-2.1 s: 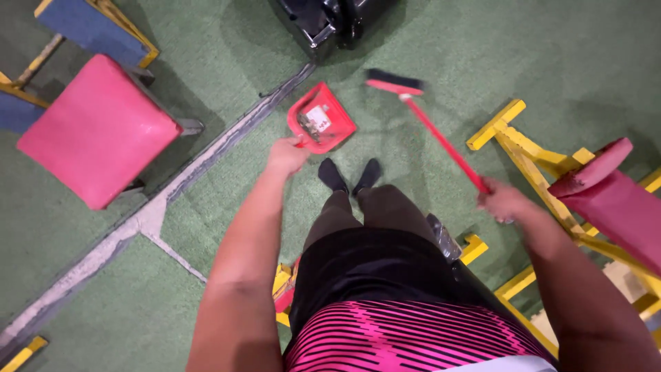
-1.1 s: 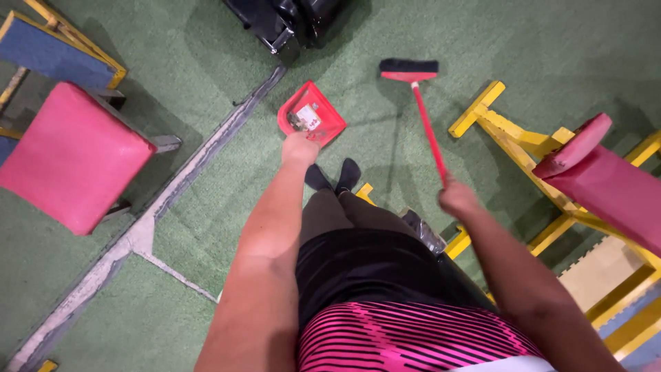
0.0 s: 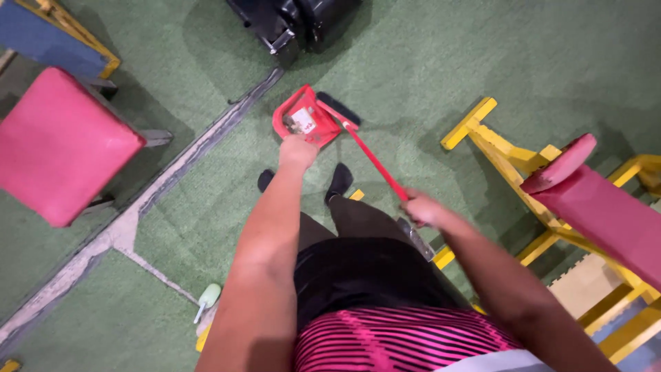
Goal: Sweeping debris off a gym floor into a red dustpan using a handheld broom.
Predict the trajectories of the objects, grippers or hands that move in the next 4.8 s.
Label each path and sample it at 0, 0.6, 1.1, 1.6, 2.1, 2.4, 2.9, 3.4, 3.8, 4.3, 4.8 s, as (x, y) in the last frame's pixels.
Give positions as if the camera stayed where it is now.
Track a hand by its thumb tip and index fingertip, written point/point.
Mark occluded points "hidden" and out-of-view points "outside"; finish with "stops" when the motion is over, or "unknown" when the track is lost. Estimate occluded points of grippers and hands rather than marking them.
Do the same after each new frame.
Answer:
red long-handled dustpan: (306, 121) (233, 155) (144, 137) (126, 106) (109, 100) (108, 100) (112, 157) (82, 264) outside outside outside
red broom with black bristles: (368, 153) (284, 152) (144, 54) outside (161, 61) outside (131, 118) (69, 224) outside outside outside
left hand: (315, 145)/(308, 140) (217, 191)/(217, 180) (152, 164)/(155, 161) (137, 127)/(134, 122) (124, 113)/(126, 110) (130, 123)/(135, 120) (142, 188)/(140, 177) (101, 302)/(100, 289) (17, 356)/(18, 346) outside outside
right hand: (401, 206)/(397, 195) (356, 183)/(355, 169) (216, 65)/(207, 47) outside (228, 45)/(224, 37) outside (178, 104)/(181, 102) (88, 197)/(92, 188) outside outside outside

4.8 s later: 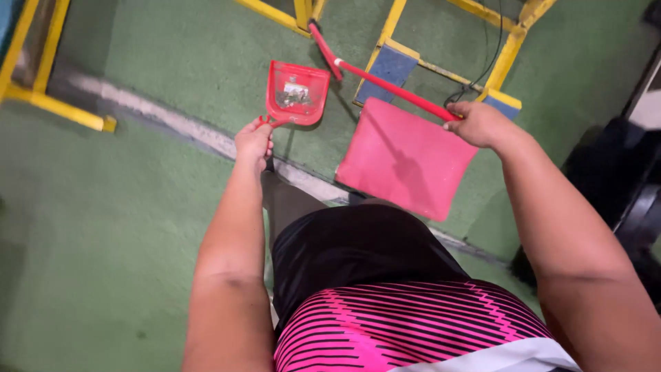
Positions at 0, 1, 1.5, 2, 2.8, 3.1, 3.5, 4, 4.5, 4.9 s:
red long-handled dustpan: (296, 95) (228, 45) (227, 44) (231, 46) (230, 48) (229, 38) (265, 7) outside outside outside
red broom with black bristles: (383, 84) (281, 78) (304, 67) (305, 52) (297, 44) (272, 65) (309, 26) outside outside outside
left hand: (269, 126)/(268, 120) (223, 64)/(223, 68) (217, 62)/(221, 58) (224, 63)/(228, 57) (195, 64)/(203, 58) (206, 66)/(213, 54) (224, 32)/(232, 31) outside outside outside
right hand: (447, 128)/(450, 106) (320, 134)/(324, 124) (299, 112)/(306, 125) (325, 114)/(332, 109) (320, 100)/(321, 92) (283, 113)/(291, 114) (331, 86)/(343, 85) (409, 18)/(417, 21) outside outside

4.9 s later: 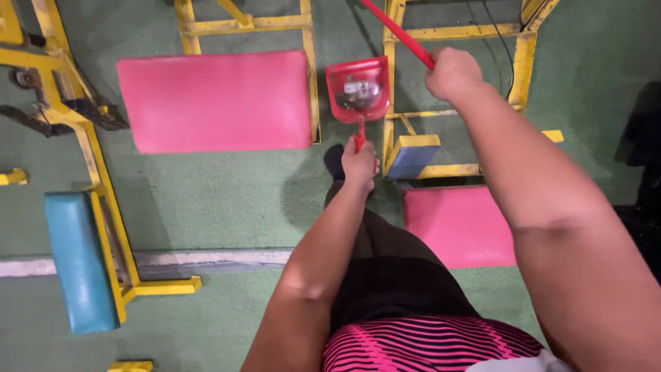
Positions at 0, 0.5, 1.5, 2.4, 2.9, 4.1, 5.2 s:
red long-handled dustpan: (358, 92) (346, 83) (337, 85) outside outside outside outside
red broom with black bristles: (397, 30) (367, 59) (388, 70) outside outside outside outside
left hand: (370, 143)/(366, 138) (358, 126)/(356, 123) (352, 115)/(350, 112) (327, 32)/(325, 33) (335, 7)/(333, 6) outside outside
right hand: (429, 72)/(430, 61) (406, 110)/(407, 108) (452, 102)/(450, 86) outside outside outside outside

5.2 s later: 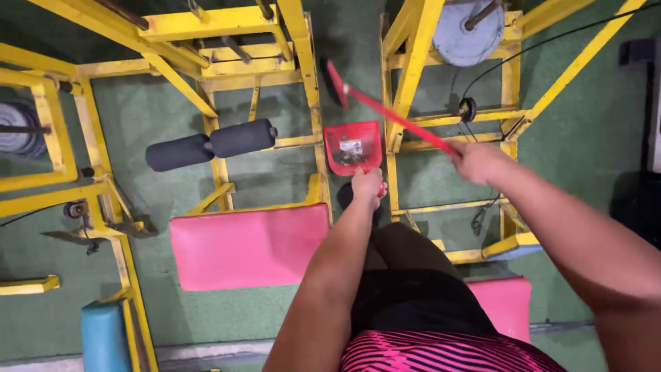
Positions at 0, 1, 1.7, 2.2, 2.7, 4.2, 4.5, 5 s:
red long-handled dustpan: (353, 149) (352, 146) (354, 142) (351, 121) (348, 109) (350, 115) stops
red broom with black bristles: (391, 115) (373, 107) (381, 120) (378, 59) (354, 53) (400, 32) (383, 26) (402, 39)
left hand: (378, 167)/(369, 164) (383, 169)/(356, 168) (383, 169)/(357, 164) (368, 160)/(359, 154) (374, 140)/(360, 132) (385, 146)/(368, 138) stops
right hand: (449, 158)/(446, 140) (417, 152)/(416, 144) (432, 167)/(430, 155) (435, 112)/(434, 99) (401, 108)/(402, 102) (471, 67)/(460, 56) (420, 66)/(423, 66) (476, 66)/(455, 52)

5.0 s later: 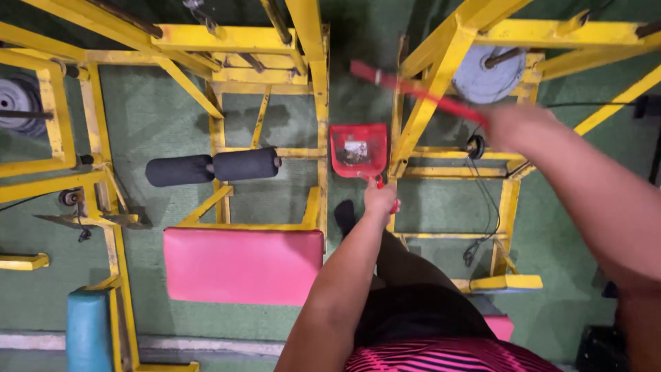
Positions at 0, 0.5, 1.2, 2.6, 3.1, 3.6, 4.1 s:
red long-handled dustpan: (358, 151) (358, 155) (356, 152) (356, 154) (357, 157) (362, 182) (372, 229)
red broom with black bristles: (419, 92) (394, 141) (375, 94) (388, 76) (405, 158) (431, 184) (476, 275)
left hand: (393, 185)/(371, 175) (393, 189)/(370, 178) (394, 191)/(371, 180) (390, 190)/(368, 180) (381, 199)/(370, 185) (350, 250)/(336, 225) (350, 287)/(347, 266)
right hand: (490, 134)/(471, 113) (430, 173)/(438, 179) (406, 142)/(410, 140) (434, 117)/(433, 108) (470, 189)/(461, 175) (498, 247)/(499, 229) (550, 350)/(542, 322)

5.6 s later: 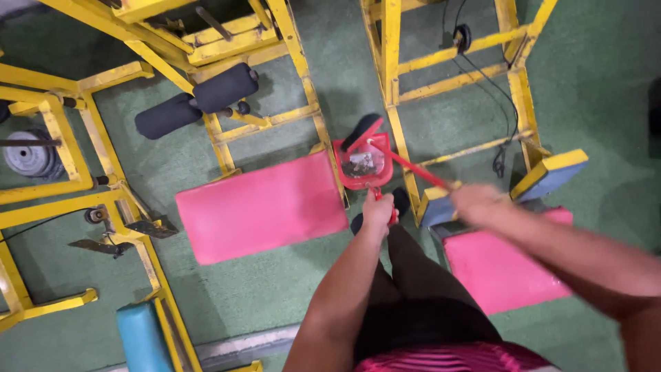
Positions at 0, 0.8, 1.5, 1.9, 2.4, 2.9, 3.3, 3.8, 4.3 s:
red long-handled dustpan: (364, 163) (362, 166) (376, 192) (381, 195) (386, 200) (380, 224) (376, 269) (380, 272) (384, 275)
red broom with black bristles: (401, 160) (399, 173) (376, 115) (415, 183) (387, 133) (440, 230) (416, 223) (399, 252) (420, 269)
left hand: (390, 195)/(379, 186) (393, 198)/(369, 186) (404, 236)/(398, 233) (408, 219)/(396, 214) (409, 225)/(405, 221) (399, 272)/(395, 265) (382, 314)/(379, 312) (394, 319)/(390, 309) (400, 310)/(396, 302)
right hand: (458, 198)/(453, 188) (449, 220)/(442, 199) (412, 142)/(418, 148) (464, 211)/(474, 213) (428, 169)/(433, 168) (501, 265)/(491, 247) (469, 277)/(472, 257) (433, 311)/(433, 290) (458, 327)/(458, 308)

